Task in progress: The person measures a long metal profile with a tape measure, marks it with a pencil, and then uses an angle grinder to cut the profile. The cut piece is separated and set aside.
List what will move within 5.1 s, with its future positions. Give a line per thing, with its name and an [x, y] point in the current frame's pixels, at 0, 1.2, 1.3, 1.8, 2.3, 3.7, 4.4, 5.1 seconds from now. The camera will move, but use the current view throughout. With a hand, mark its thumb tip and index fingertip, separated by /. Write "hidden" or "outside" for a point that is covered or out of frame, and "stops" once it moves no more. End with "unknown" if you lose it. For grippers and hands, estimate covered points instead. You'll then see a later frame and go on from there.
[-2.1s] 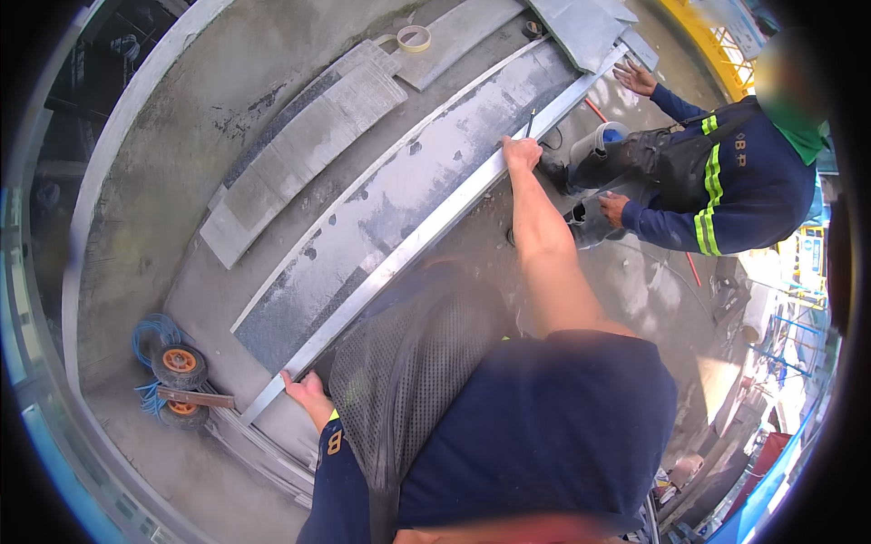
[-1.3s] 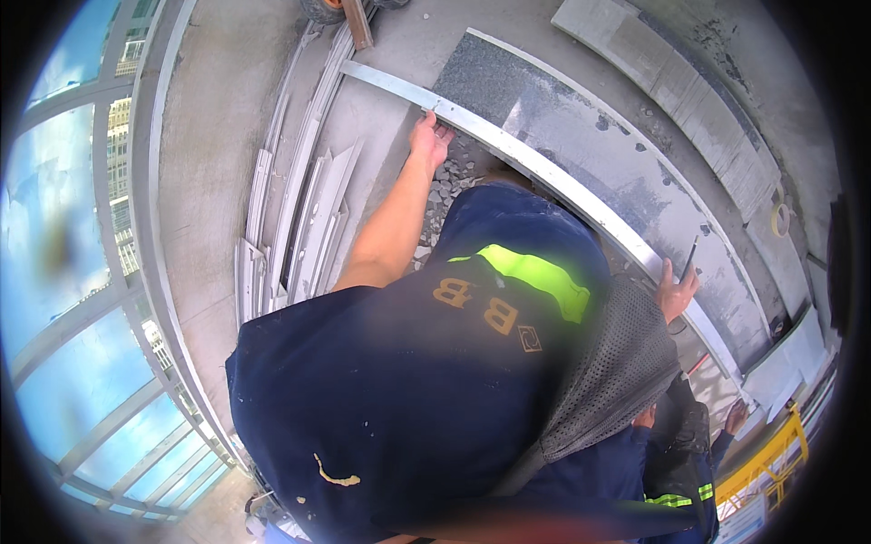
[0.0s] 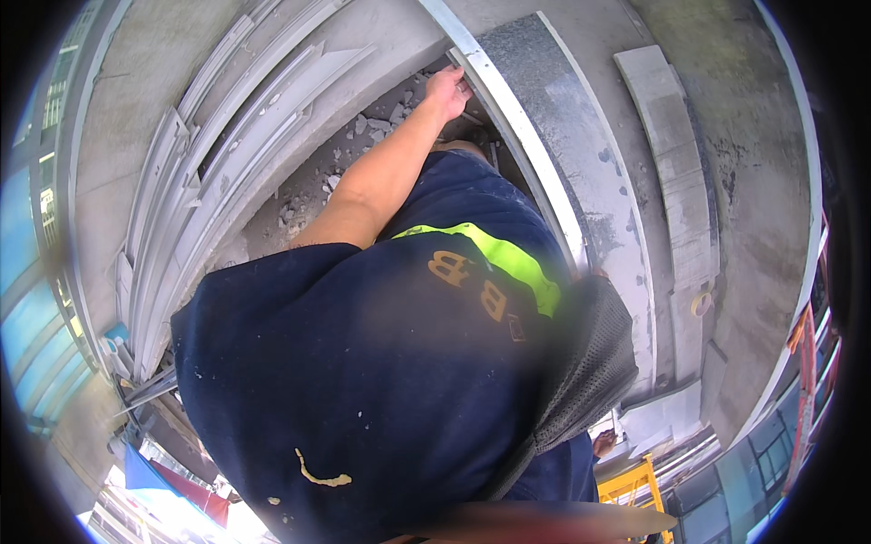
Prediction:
long aluminium profile: [533, 147] [539, 183] [537, 204] [551, 214] [566, 233] [581, 250] [560, 208] [562, 210]
black marking pencil: hidden [583, 266] [580, 261] [542, 289] [540, 374] [532, 355] hidden hidden
left hand: [459, 68]/[466, 60] [479, 71]/[461, 66] [470, 68]/[429, 45] [470, 60]/[462, 50] [474, 53]/[474, 40] [491, 111]/[507, 95] [416, 7]/[453, 2] [449, 40]/[480, 39]
right hand: [577, 274]/[596, 269] [571, 279]/[592, 273] [564, 274]/[594, 271] [537, 291]/[536, 297] [552, 370]/[541, 361] [532, 346]/[529, 345] [479, 321]/[475, 320] [478, 313]/[471, 314]

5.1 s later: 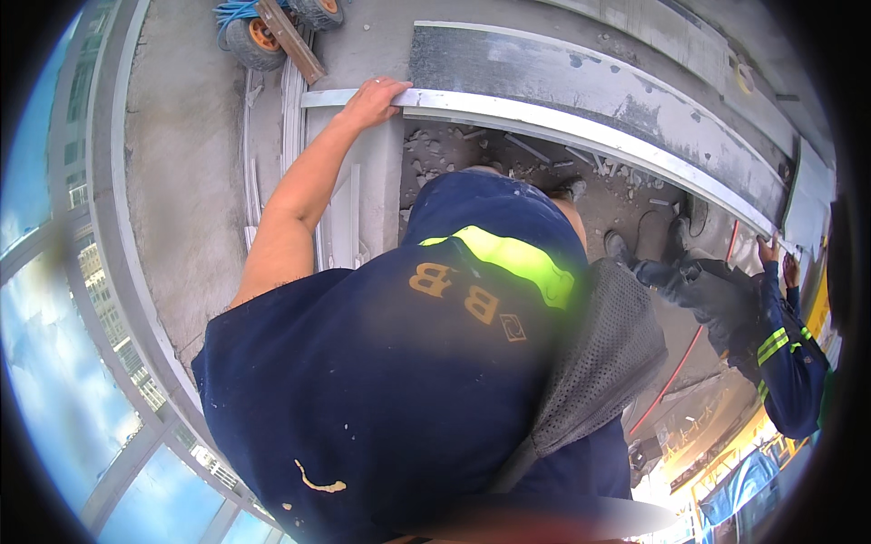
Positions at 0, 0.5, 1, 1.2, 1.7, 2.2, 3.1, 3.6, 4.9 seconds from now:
long aluminium profile: [596, 132] [580, 129] [654, 157] [660, 163] [670, 168] [674, 169] [633, 145] [582, 125] [581, 127]
black marking pencil: hidden [642, 295] [702, 288] [736, 272] [756, 242] [756, 241] [672, 193] [441, 127] [564, 143]
left hand: [394, 108]/[410, 84] [432, 76]/[449, 50] [618, 134]/[629, 135] [607, 140]/[619, 134] [592, 154]/[608, 132] [581, 153]/[607, 132] [567, 143]/[588, 130] [369, 112]/[389, 95] [364, 130]/[387, 99]
right hand: [621, 268]/[617, 273] [635, 278]/[630, 287] [706, 272]/[701, 271] [740, 263]/[737, 262] [760, 235]/[760, 238] [761, 236]/[759, 237] [666, 201]/[669, 190] [454, 152]/[450, 142] [568, 166]/[564, 158]

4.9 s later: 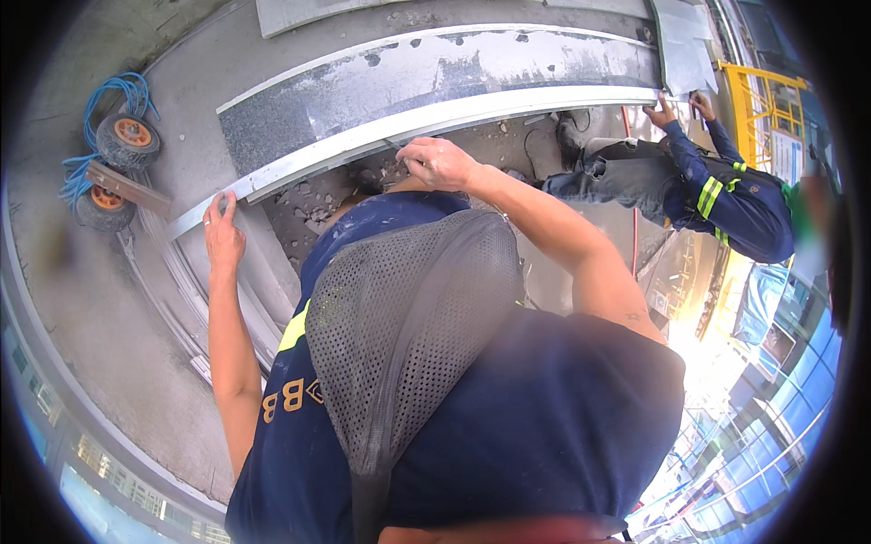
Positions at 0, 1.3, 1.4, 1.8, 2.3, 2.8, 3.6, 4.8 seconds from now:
long aluminium profile: [401, 125] [572, 99] [556, 104] [513, 122] [528, 172] outside [758, 239] hidden
black marking pencil: [396, 146] [581, 186] [554, 205] [513, 242] [518, 215] [574, 185] [614, 138] [639, 29]
left hand: [227, 231]/[230, 193] [320, 175]/[311, 139] [324, 164]/[317, 133] [329, 150]/[322, 125] [349, 172]/[349, 132] outside [577, 154]/[578, 143] [630, 38]/[626, 19]
right hand: [410, 165]/[404, 158] [580, 179]/[579, 178] [553, 199]/[552, 200] [511, 238]/[510, 238] [514, 211]/[516, 211] [567, 172]/[561, 176] [599, 141]/[587, 140] [586, 245]/[585, 251]

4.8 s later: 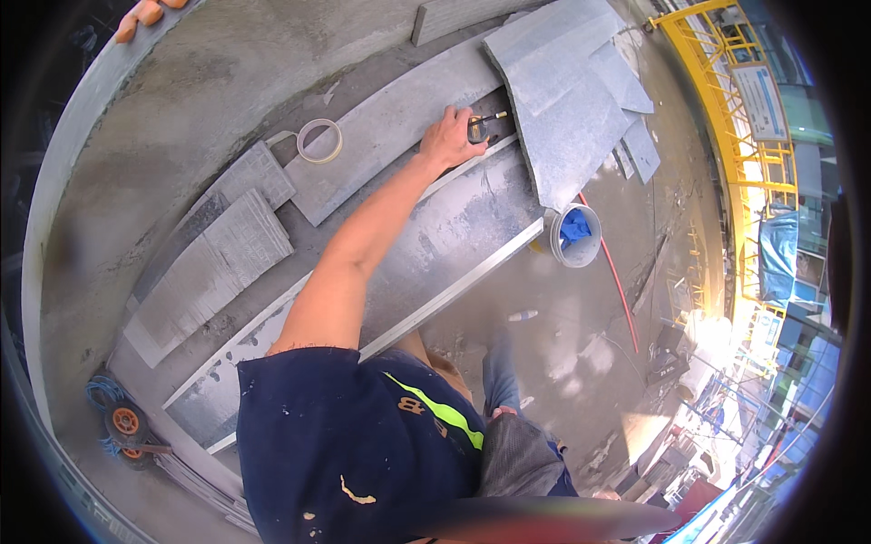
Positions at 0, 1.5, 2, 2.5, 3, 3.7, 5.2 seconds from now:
corded angle grinder: [481, 203] [481, 203] [481, 203] [463, 188] [495, 216] [640, 309] [419, 30]
left hand: [480, 145]/[466, 114] [460, 302]/[449, 293] [470, 229]/[450, 226] [474, 191]/[461, 196] [488, 215]/[481, 219] [615, 345]/[610, 313] [328, 402]/[303, 395]
right hand: [496, 406]/[501, 405] [517, 423]/[511, 424] [483, 437]/[479, 438] [497, 488]/[501, 485] [490, 446]/[485, 450] [646, 316]/[630, 296] [405, 100]/[404, 58]

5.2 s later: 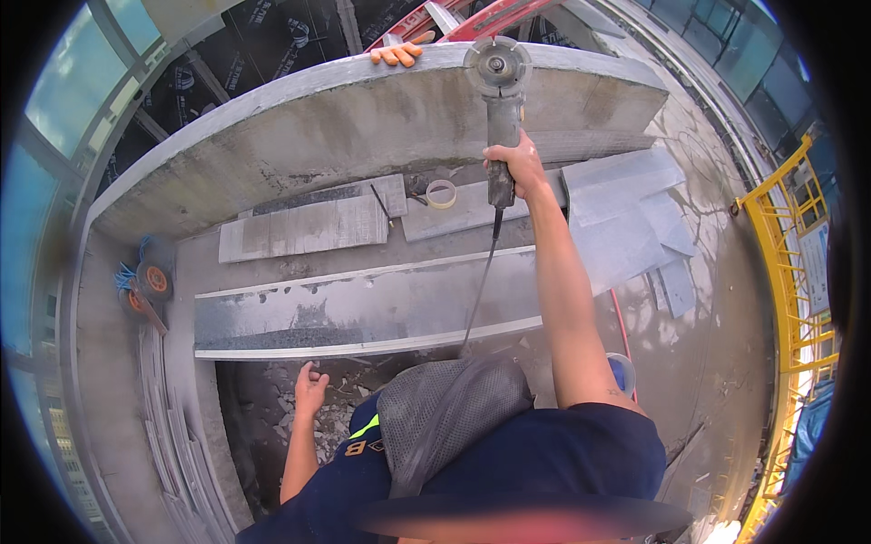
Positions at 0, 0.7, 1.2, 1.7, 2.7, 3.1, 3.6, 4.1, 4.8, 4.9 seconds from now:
corded angle grinder: [501, 122] [492, 154] [563, 72] [492, 54] [246, 123] [177, 294] [248, 413] [255, 462] [264, 432] [265, 422]
left hand: [328, 379]/[312, 364] [329, 444]/[328, 443] [310, 411]/[312, 412] [337, 436]/[338, 436] [439, 490]/[441, 489] [335, 465]/[332, 462] [242, 434]/[250, 411] [248, 462]/[248, 447] [263, 430]/[265, 432] [258, 422]/[259, 424]
right hand: [486, 152]/[494, 139] [479, 171]/[483, 162] [545, 49]/[534, 60] [474, 44]/[474, 57] [233, 130]/[234, 138] [183, 308]/[191, 305] [256, 415]/[264, 413] [262, 447]/[274, 459] [311, 428]/[289, 406] [308, 420]/[287, 399]

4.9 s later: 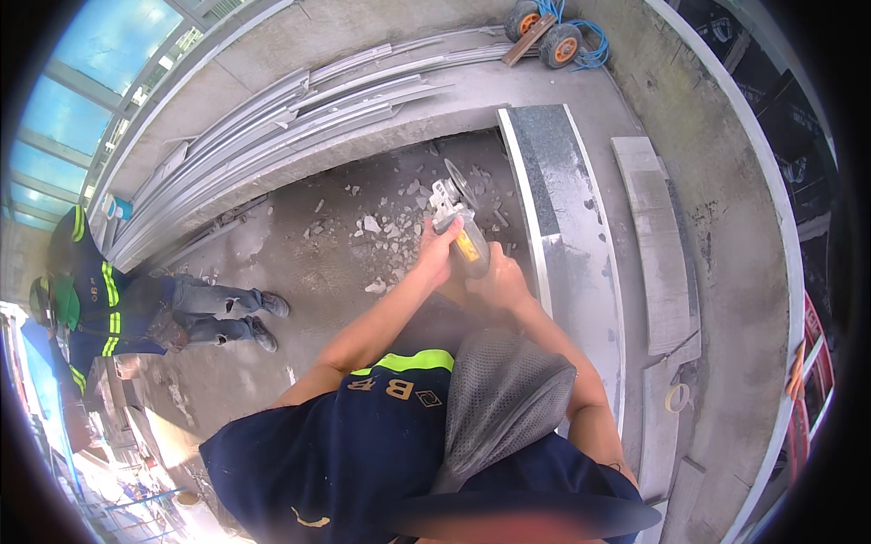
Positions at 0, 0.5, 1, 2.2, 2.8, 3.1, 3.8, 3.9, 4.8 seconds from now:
corded angle grinder: [463, 231] [488, 177] [485, 127] stops
left hand: [458, 219]/[449, 210] [475, 150]/[486, 161] [475, 105]/[491, 122] stops
right hand: [471, 281]/[490, 251] [481, 216]/[509, 204] [479, 160]/[500, 157] stops

